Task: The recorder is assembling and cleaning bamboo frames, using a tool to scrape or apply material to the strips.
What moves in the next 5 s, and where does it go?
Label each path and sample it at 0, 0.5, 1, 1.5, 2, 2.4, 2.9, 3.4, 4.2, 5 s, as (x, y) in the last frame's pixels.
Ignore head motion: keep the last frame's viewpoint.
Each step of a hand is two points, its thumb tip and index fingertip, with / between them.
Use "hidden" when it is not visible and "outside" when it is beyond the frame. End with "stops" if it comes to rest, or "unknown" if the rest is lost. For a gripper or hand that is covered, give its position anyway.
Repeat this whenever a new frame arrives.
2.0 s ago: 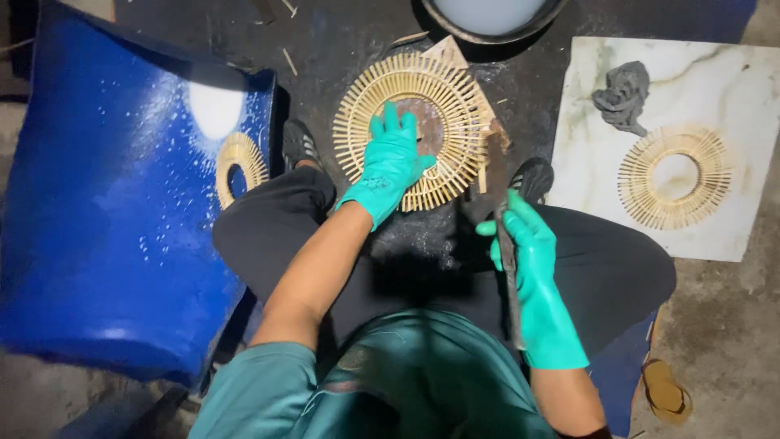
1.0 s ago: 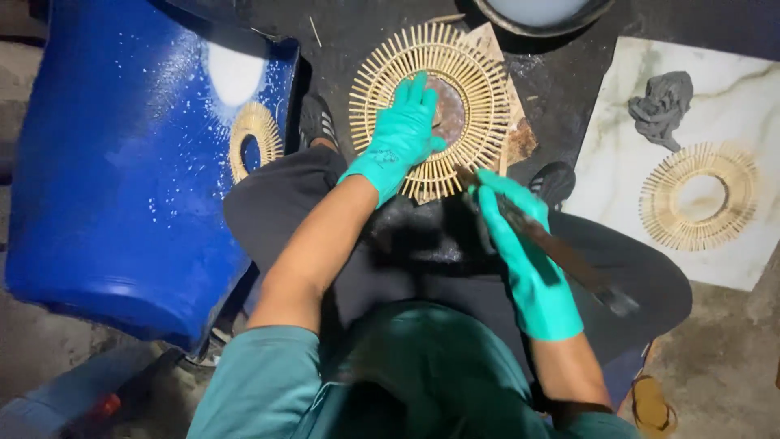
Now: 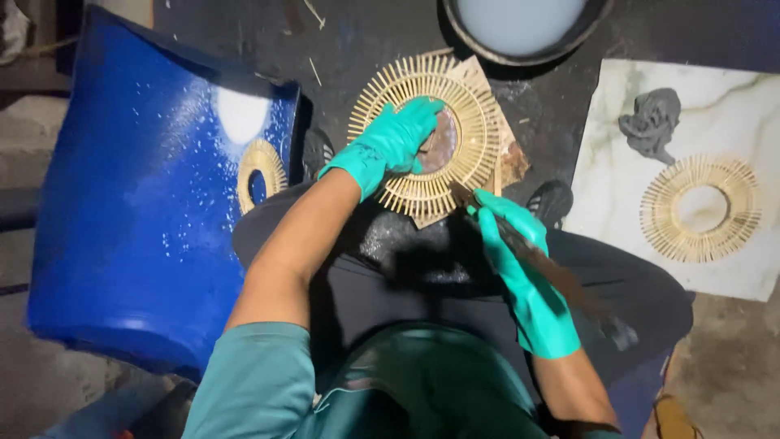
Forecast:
round bamboo sunburst frame: (424, 135) (423, 121) (423, 128) (425, 123) (425, 118) (424, 124) (437, 123) (438, 129) (441, 126) (444, 131)
long dark metal knife: (536, 261) (599, 266) (609, 250) (517, 235) (512, 234) (507, 235) (518, 257) (500, 235) (516, 235) (502, 222)
left hand: (421, 166)/(439, 115) (427, 155)/(430, 106) (435, 158)/(436, 108) (443, 155)/(433, 105) (442, 155)/(432, 103) (432, 159)/(437, 107) (447, 156)/(431, 100) (449, 167)/(446, 116) (446, 166)/(449, 115) (456, 168)/(435, 113)
right hand: (481, 215)/(480, 196) (530, 201)/(532, 182) (542, 215)/(534, 200) (519, 228)/(515, 206) (509, 230)/(502, 211) (510, 229)/(505, 215) (517, 236)/(510, 218) (506, 215)/(505, 194) (516, 230)/(510, 210) (497, 229)/(497, 206)

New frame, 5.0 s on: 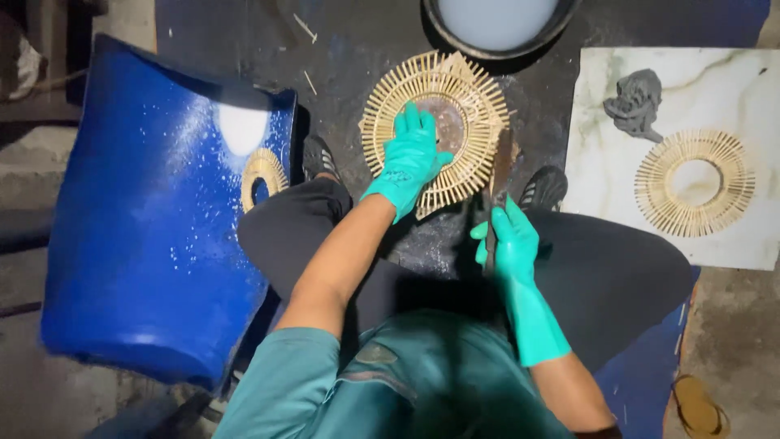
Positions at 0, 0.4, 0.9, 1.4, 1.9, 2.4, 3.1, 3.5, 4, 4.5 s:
round bamboo sunburst frame: (434, 129) (433, 133) (431, 142) (429, 143) (424, 144) (429, 143) (414, 148) (416, 136) (388, 60) (406, 127)
long dark metal knife: (496, 207) (508, 232) (517, 245) (512, 219) (526, 235) (509, 159) (498, 180) (492, 191) stops
left hand: (448, 163)/(424, 113) (444, 166)/(427, 114) (431, 171)/(429, 120) (432, 176)/(424, 120) (430, 176)/(429, 126) (374, 145)/(373, 133) (406, 161)/(388, 127) (400, 205)/(421, 176) (330, 124)/(326, 85) (358, 156)/(352, 141)
right hand: (491, 214)/(490, 194) (509, 220)/(505, 201) (517, 223)/(514, 205) (511, 219)/(506, 201) (522, 210)/(527, 188) (505, 170)/(526, 136) (476, 89)/(484, 78) (522, 64)/(535, 43) (513, 72)/(534, 30) (455, 108)/(464, 111)

